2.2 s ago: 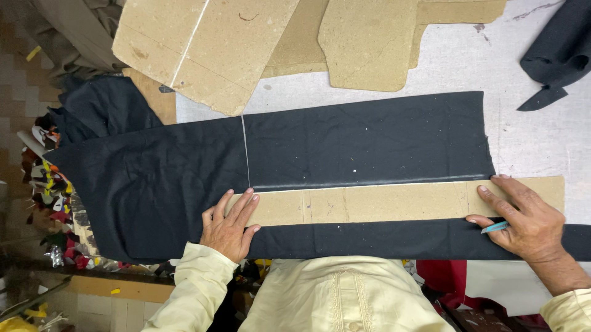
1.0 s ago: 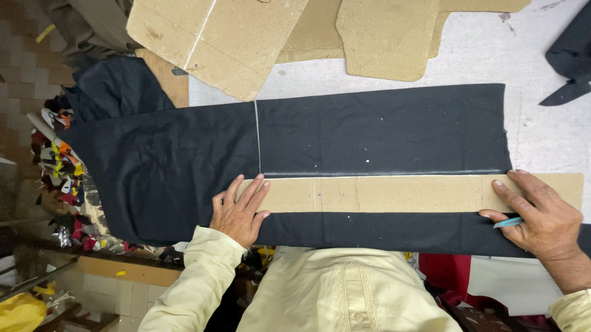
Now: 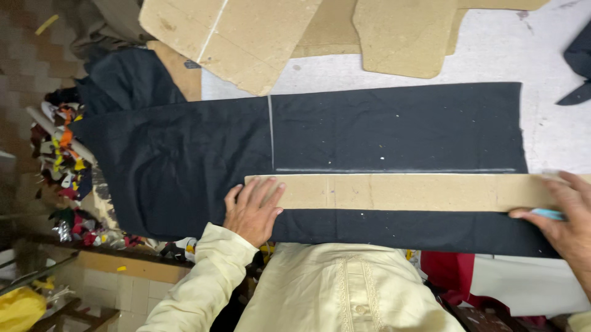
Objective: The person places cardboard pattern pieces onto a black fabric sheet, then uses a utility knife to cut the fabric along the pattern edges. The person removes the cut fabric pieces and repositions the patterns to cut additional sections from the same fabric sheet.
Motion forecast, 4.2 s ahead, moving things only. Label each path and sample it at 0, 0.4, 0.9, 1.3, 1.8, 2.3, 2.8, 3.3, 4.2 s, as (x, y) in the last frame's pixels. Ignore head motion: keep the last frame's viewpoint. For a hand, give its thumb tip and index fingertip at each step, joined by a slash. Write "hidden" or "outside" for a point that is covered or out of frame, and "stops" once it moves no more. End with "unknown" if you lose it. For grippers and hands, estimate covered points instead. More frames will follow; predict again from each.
long cardboard strip: (420, 192) (397, 192) (391, 192) (411, 186) (406, 198) (406, 196) (451, 191) stops
blue utility knife: (549, 214) (350, 180) (364, 182) (375, 183) (503, 191) (530, 172) (556, 153) (492, 93) (505, 147)
rectangular black fabric piece: (399, 129) (399, 129) (399, 129) (399, 129) (399, 129) (399, 129) (399, 129) (407, 127) (403, 88)
left hand: (279, 210)/(284, 187) (286, 211)/(300, 195) (287, 213)/(296, 199) (296, 211)/(300, 193) (287, 217)/(286, 201) (286, 214)/(287, 198) (346, 180)/(343, 154) (340, 113)/(334, 94) (448, 124)/(456, 112)
right hand: (512, 211)/(521, 186) (365, 187)/(351, 175) (293, 187)/(283, 170) (333, 188)/(322, 171) (453, 182)/(447, 176) (590, 186)/(566, 175) (549, 159)/(563, 142) (495, 108)/(502, 91) (518, 146)/(530, 121)

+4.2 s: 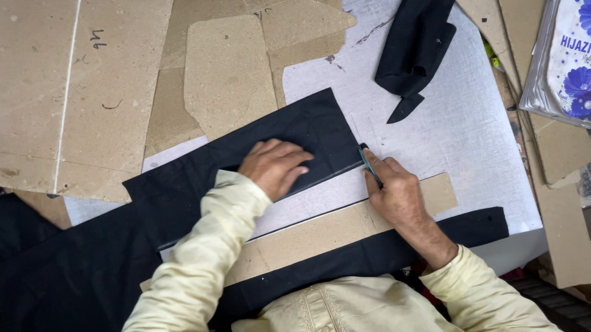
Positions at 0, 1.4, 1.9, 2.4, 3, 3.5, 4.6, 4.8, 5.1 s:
long cardboard strip: (309, 242) (309, 242) (309, 242) (309, 242) (309, 242) (326, 237) (543, 42) (543, 42) hidden
blue utility knife: (370, 167) (408, 147) (411, 139) stops
rectangular black fabric piece: (248, 157) (249, 165) (250, 159) (223, 186) (302, 21) stops
crumpled black fabric offcut: (414, 48) (414, 48) (414, 48) (414, 48) (414, 48) (414, 48) (394, 17) (293, 5) (293, 5)
left hand: (301, 172)/(306, 159) (176, 208)/(148, 196) (167, 216)/(145, 205) (167, 218)/(150, 207) (207, 297)/(199, 248) (199, 243)/(184, 225) (203, 258)/(157, 241) (85, 252)/(29, 246) (70, 246)/(49, 220)
right hand: (368, 171)/(367, 148) (397, 161)/(403, 134) (317, 125)/(333, 112) (237, 167)/(244, 154) (353, 196)/(345, 167) (385, 211)/(392, 200) outside (364, 8)/outside (385, 184)/(408, 162)

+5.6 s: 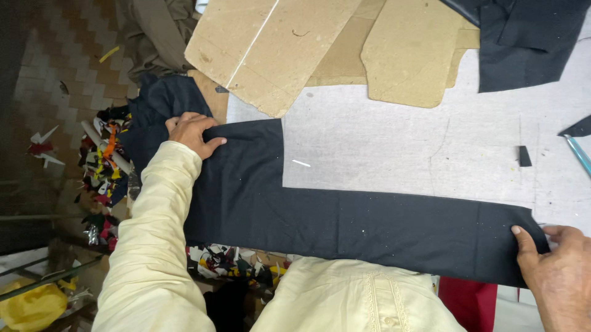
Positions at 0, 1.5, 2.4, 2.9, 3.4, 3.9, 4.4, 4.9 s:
large black fabric sheet: (309, 221) (317, 197) (380, 231) stops
large cardboard pattern marked 46: (268, 41) (268, 41) outside outside (408, 20) (407, 35) (422, 101) (364, 138)
left hand: (224, 144)/(218, 130) (224, 69)/(214, 59) outside outside (302, 13)/outside (304, 55)/(308, 28) (305, 136)/(318, 127) (293, 199)/(255, 153)
right hand: (520, 234)/(550, 240) (534, 148)/(558, 160) (480, 176)/(488, 174) (485, 170)/(490, 170) (486, 171)/(492, 171) (490, 168)/(498, 163) outside/(546, 106) (498, 153)/(507, 139)

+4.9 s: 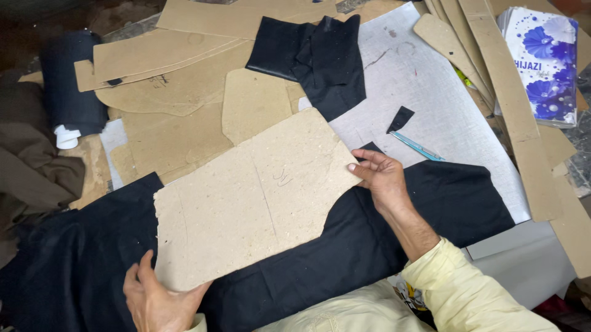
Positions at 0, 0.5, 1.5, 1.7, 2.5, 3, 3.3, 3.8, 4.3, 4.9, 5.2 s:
large cardboard pattern marked 46: (254, 196) (255, 207) (280, 196) (285, 196) (283, 202) (280, 195) (280, 194) (281, 187) (270, 188) (264, 185) (264, 187)
small tapered cardboard pattern: (256, 103) (256, 103) (256, 103) (256, 103) (226, 77) (241, 85) stops
left hand: (211, 281)/(155, 256) (180, 271)/(155, 247) (219, 260)/(193, 242) (222, 256)/(197, 239) (226, 256)/(200, 239) (222, 258)/(195, 242) (220, 257)/(192, 239) (301, 248)/(280, 221) (306, 231)/(309, 211) (297, 228)/(299, 212) (291, 228)/(294, 221)
right hand: (351, 166)/(353, 152) (361, 174)/(362, 168) (378, 171)/(381, 162) (339, 158)/(343, 138) (239, 60)/(237, 40) (381, 191)/(381, 170) (379, 192)/(379, 171) (391, 182)/(378, 161) (370, 168)/(392, 134) (371, 153)/(383, 131) (362, 164)/(372, 130)

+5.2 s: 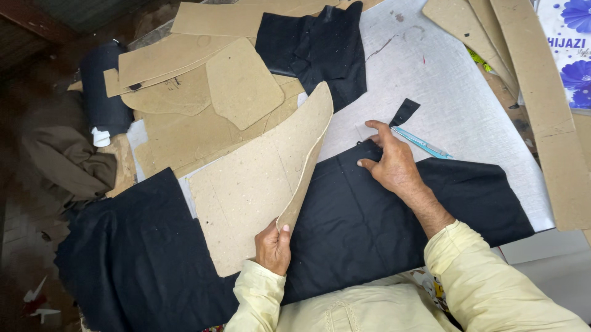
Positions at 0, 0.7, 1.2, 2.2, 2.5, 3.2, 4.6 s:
large cardboard pattern marked 46: (263, 183) (264, 184) (262, 185) (283, 187) (279, 186) (285, 186) (276, 186)
left hand: (285, 224)/(291, 216) (286, 224)/(292, 218) (288, 223)/(291, 213) (222, 248)/(199, 240) (215, 251)/(200, 238) (216, 244)/(202, 230) (215, 247)/(203, 233)
right hand: (360, 161)/(370, 126) (366, 164)/(360, 130) (408, 132)/(414, 111) (382, 167)/(381, 161) (381, 166)/(381, 160) (284, 135)/(300, 100) (383, 184)/(380, 172)

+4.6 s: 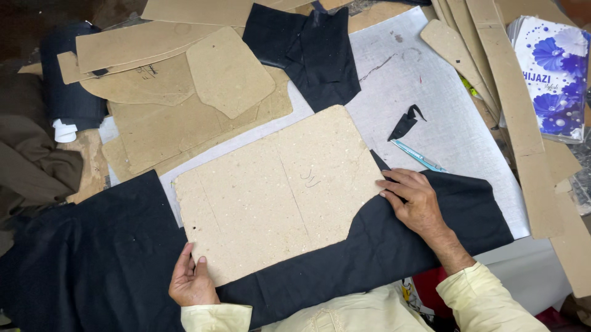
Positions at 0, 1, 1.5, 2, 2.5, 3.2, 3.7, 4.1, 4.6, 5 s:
large cardboard pattern marked 46: (275, 194) (280, 188) (291, 187) (287, 184) (287, 187) (288, 186) (283, 184) (336, 185) (307, 183) (277, 191)
left hand: (204, 258)/(190, 244) (209, 251)/(197, 236) (227, 273)/(187, 252) (218, 273)/(178, 250) (220, 275)/(182, 253) (224, 276)/(193, 253) (212, 263)/(187, 254) (332, 319)/(341, 308) (291, 299)/(291, 297) (202, 267)/(187, 257)
right hand: (382, 194)/(380, 182) (380, 194)/(380, 182) (376, 184)/(380, 174) (374, 178)/(379, 170) (374, 188)/(379, 172) (378, 185)/(384, 176) (331, 174)/(347, 180) (338, 174)/(353, 182) (334, 171)/(347, 180) (328, 171)/(345, 182)

